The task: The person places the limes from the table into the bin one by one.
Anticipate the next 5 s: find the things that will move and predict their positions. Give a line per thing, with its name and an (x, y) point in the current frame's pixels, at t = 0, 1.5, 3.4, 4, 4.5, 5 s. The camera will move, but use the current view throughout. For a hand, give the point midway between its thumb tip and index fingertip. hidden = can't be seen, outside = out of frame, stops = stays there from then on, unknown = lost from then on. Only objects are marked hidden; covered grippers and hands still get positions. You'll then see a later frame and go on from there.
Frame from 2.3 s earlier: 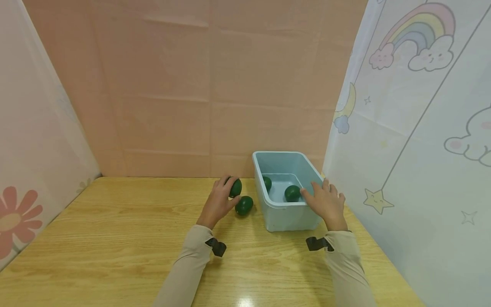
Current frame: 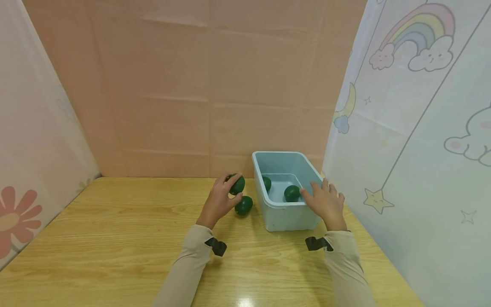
dark green lime: (236, 184) (238, 181) (244, 183) (247, 182) (251, 183) (256, 184)
left hand: (245, 185) (243, 183) (248, 186) (249, 185) (255, 186) (260, 187)

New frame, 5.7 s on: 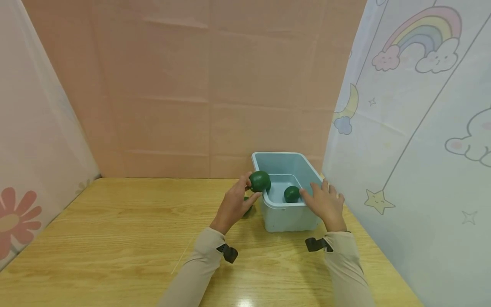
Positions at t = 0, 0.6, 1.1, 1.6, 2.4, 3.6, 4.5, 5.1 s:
left hand: (260, 187) (263, 190) (261, 191) (259, 191) (258, 192) (257, 197) (255, 200) (255, 201)

